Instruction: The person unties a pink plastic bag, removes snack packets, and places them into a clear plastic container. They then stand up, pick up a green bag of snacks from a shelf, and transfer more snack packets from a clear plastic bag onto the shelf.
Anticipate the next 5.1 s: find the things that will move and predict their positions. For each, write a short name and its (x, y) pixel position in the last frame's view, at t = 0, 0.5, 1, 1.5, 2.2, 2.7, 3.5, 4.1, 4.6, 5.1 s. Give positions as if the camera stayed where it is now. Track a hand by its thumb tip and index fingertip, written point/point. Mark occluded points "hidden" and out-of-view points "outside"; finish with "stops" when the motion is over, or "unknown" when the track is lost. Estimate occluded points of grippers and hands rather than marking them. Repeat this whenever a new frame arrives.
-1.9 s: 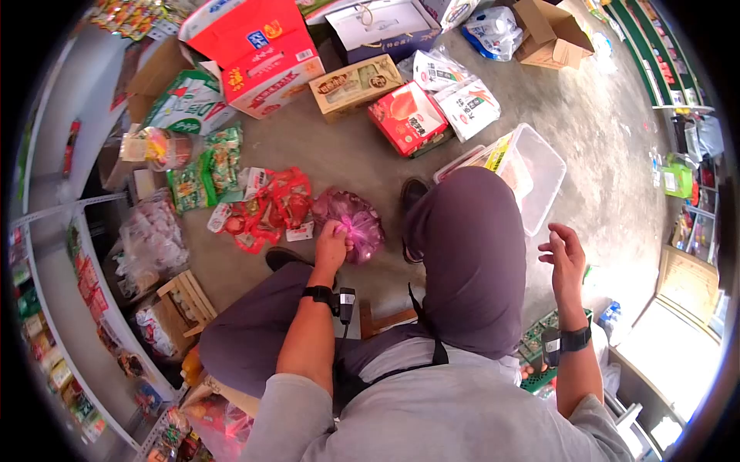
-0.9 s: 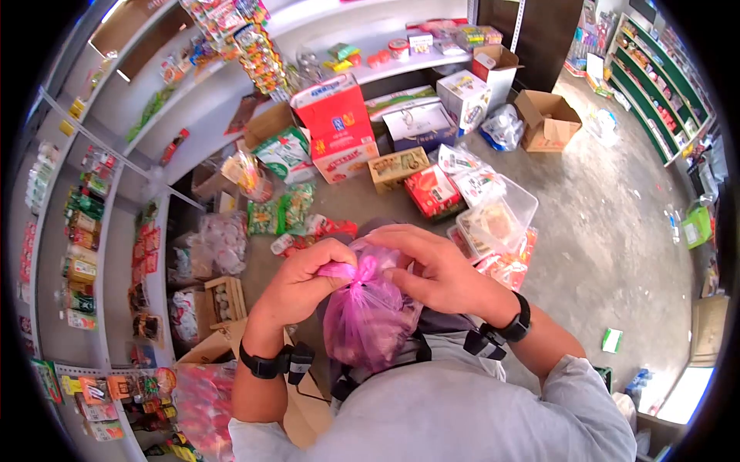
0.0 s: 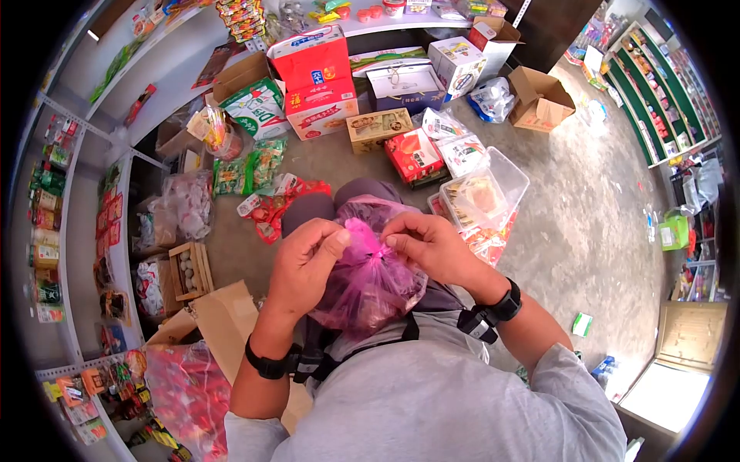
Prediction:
pink plastic bag: (369, 268) (379, 252) (381, 248) (376, 255) (382, 267) (392, 267) (563, 195) (559, 210) (541, 193) (567, 205)
left hand: (344, 239)/(342, 240) (382, 274)/(377, 257) (377, 274)/(375, 265) (367, 295)/(366, 285) (301, 395)/(303, 382) (385, 287)/(355, 284) (655, 143)/(637, 124) (549, 133)/(549, 141) (517, 125)/(520, 136) (631, 174)/(617, 159)
right hand: (391, 241)/(385, 241) (406, 264)/(399, 258) (404, 266)/(402, 259) (419, 249)/(417, 227) (521, 208)/(511, 192) (432, 263)/(427, 255) (551, 210)/(516, 201) (578, 220)/(558, 211) (571, 208)/(558, 198) (551, 213)/(533, 205)

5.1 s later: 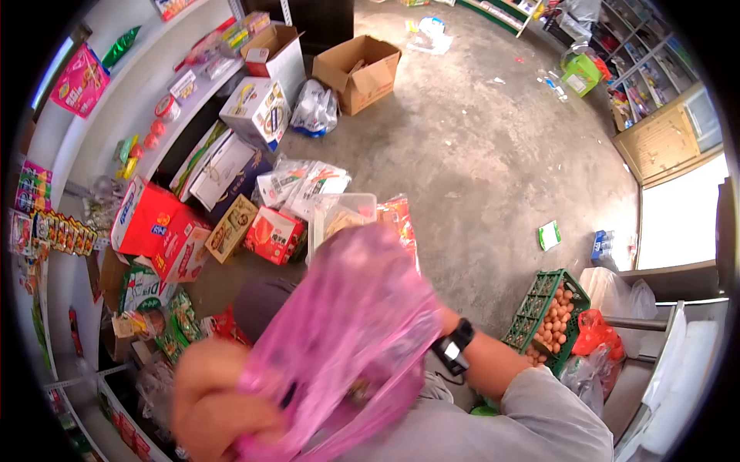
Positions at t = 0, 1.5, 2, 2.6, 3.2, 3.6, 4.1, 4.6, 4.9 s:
pink plastic bag: (353, 335) (251, 454) (224, 445) (237, 456) (257, 431) (257, 441) (250, 421) (230, 424) (241, 431)
handful of dark snack packets: hidden hidden hidden hidden (266, 412) (265, 357) (328, 238) (313, 284) (313, 284)
left hand: (302, 439)/(281, 402) outside outside outside outside outside outside outside outside
right hand: (391, 267)/(364, 273) outside outside (274, 429)/(263, 421) (284, 442)/(275, 430) (288, 431)/(239, 377) (330, 265)/(342, 244) (260, 437)/(249, 427) (280, 423)/(270, 411)

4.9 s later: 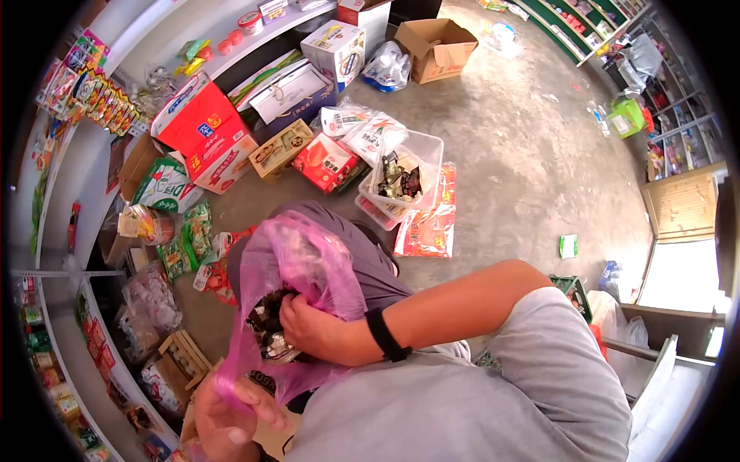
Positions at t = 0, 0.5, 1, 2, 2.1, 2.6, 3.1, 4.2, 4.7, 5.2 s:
pink plastic bag: (295, 295) (307, 281) (289, 292) (282, 288) (288, 284) (296, 297) (272, 282) (294, 285) (312, 305) (327, 277)
handful of dark snack packets: (281, 323) (286, 324) (391, 165) hidden hidden hidden hidden hidden hidden hidden
handful of dark snack packets: hidden hidden hidden (271, 343) (271, 334) (396, 169) hidden hidden hidden hidden
handful of dark snack packets: hidden hidden hidden hidden hidden hidden hidden (296, 348) (446, 279) (402, 155)
left hand: (236, 427)/(240, 390) (231, 424)/(244, 382) (227, 421)/(236, 382) (222, 437)/(225, 400) (222, 440)/(229, 398) (230, 430)/(232, 389) (227, 441)/(235, 397) (225, 438)/(233, 408) (226, 420)/(213, 389) (231, 431)/(214, 396)
right hand: (304, 334)/(295, 316) (302, 340)/(285, 329) (381, 169)/(395, 148) (283, 349)/(269, 345) (290, 352)/(274, 347) (403, 172)/(403, 159) (274, 334)/(271, 324) (316, 363)/(276, 341) (457, 300)/(402, 259) (402, 153)/(424, 140)

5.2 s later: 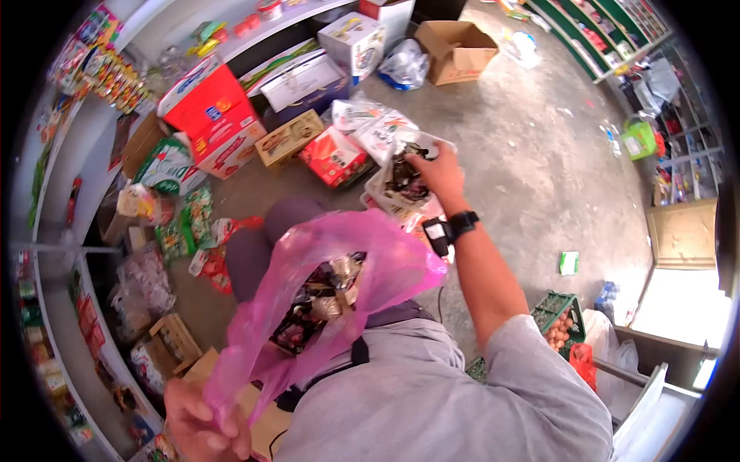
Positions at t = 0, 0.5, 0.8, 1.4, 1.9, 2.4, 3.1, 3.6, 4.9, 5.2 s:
pink plastic bag: (330, 289) (284, 302) (272, 323) (292, 304) (324, 297) (329, 279) (363, 260) (381, 245) (239, 378) (253, 356)
handful of dark snack packets: hidden hidden hidden (336, 347) (472, 148) (427, 165) hidden hidden hidden hidden
dark snack packet: hidden hidden hidden hidden hidden (435, 298) (429, 333) (422, 305) hidden hidden
handful of dark snack packets: hidden hidden hidden hidden hidden hidden hidden hidden (296, 316) (308, 377)
left hand: (220, 442)/(203, 405) outside/(208, 429) outside/(211, 428) (216, 447)/(202, 411) (226, 450)/(209, 405) (201, 431)/(185, 378) (328, 321)/(306, 263) (400, 317)/(353, 267) outside/(211, 457) outside/(194, 441)
right hand: (414, 156)/(438, 145) (308, 316)/(301, 297) (322, 322)/(308, 308) (342, 368)/(311, 342) (460, 149)/(464, 122) (464, 197)/(466, 201) (432, 324)/(438, 328) (426, 296)/(425, 300) (310, 323)/(296, 310) (329, 382)/(290, 364)

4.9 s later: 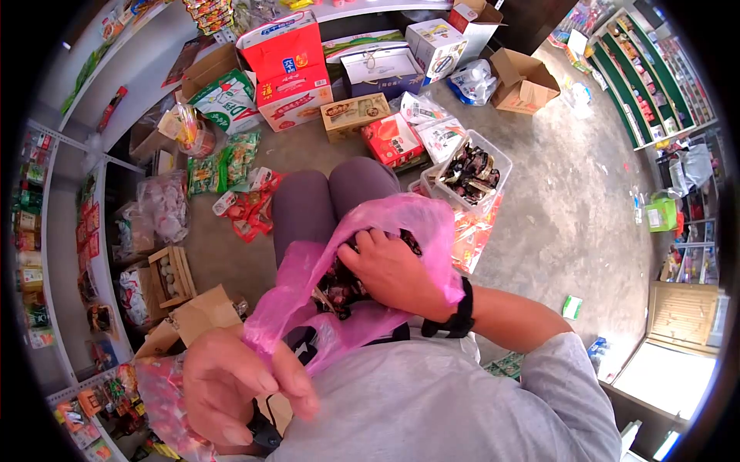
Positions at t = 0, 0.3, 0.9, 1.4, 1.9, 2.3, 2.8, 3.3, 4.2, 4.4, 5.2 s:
pink plastic bag: (353, 266) (380, 243) (440, 225) (410, 224) (388, 233) (425, 232) (394, 245) (401, 241) (386, 289) (412, 286) (339, 278)
handful of dark snack packets: (353, 260) (390, 303) (493, 156) hidden hidden hidden hidden hidden hidden hidden hidden
handful of dark snack packets: hidden hidden hidden hidden hidden hidden hidden hidden (342, 294) (367, 292) (360, 269)
left hand: (246, 440)/(261, 376) (220, 409)/(238, 349) (251, 414)/(277, 320) (242, 357)/(250, 297) (244, 415)/(255, 336) (249, 401)/(264, 325) (238, 388)/(263, 360) (288, 453)/(336, 376) (309, 297)/(309, 246) (323, 317)/(330, 285) (281, 292)/(281, 284)
right hand: (364, 271)/(354, 253) (407, 315)/(379, 283) (490, 155)/(497, 144) (537, 229)/(529, 210) (378, 238)/(370, 233) (550, 145)/(561, 122) (539, 201)/(524, 191) (354, 293)/(334, 272) (350, 299)/(338, 288) (370, 298)/(352, 288) (368, 277)/(356, 253)

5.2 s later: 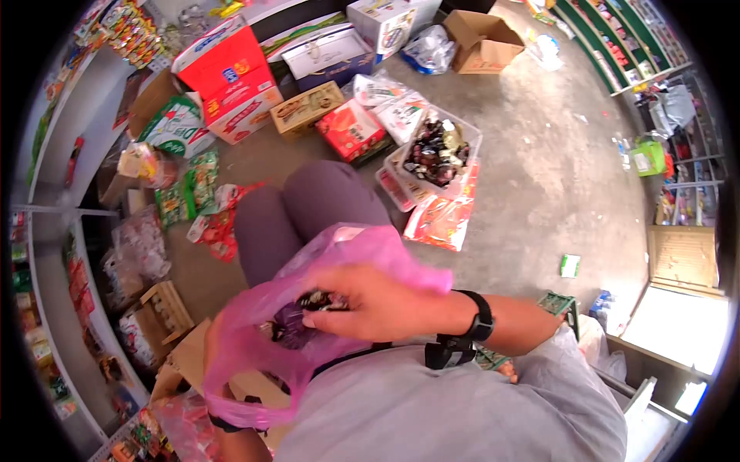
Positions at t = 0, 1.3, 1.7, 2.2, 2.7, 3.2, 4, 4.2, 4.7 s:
pink plastic bag: (306, 303) (331, 294) (336, 281) (340, 278) (326, 280) (336, 293) (336, 266) (350, 279) (324, 272)
dark snack packet: hidden hidden (321, 320) (464, 132) hidden hidden hidden hidden hidden
dark snack packet: hidden hidden hidden (360, 270) (366, 285) (377, 312) hidden hidden hidden
left hand: (252, 330)/(250, 322) (260, 325)/(261, 314) (257, 324)/(260, 315) (262, 324)/(265, 313) (263, 320)/(264, 313) (260, 326)/(262, 320) (267, 323)/(270, 316) (275, 324)/(277, 318) (241, 317)/(244, 312)
right hand: (316, 321)/(300, 297) (332, 291)/(324, 278) (349, 330)/(324, 305) (457, 142)/(473, 131) (353, 290)/(363, 258) (427, 279)/(430, 269) (359, 307)/(356, 292) (311, 320)/(309, 304) (485, 143)/(473, 134)

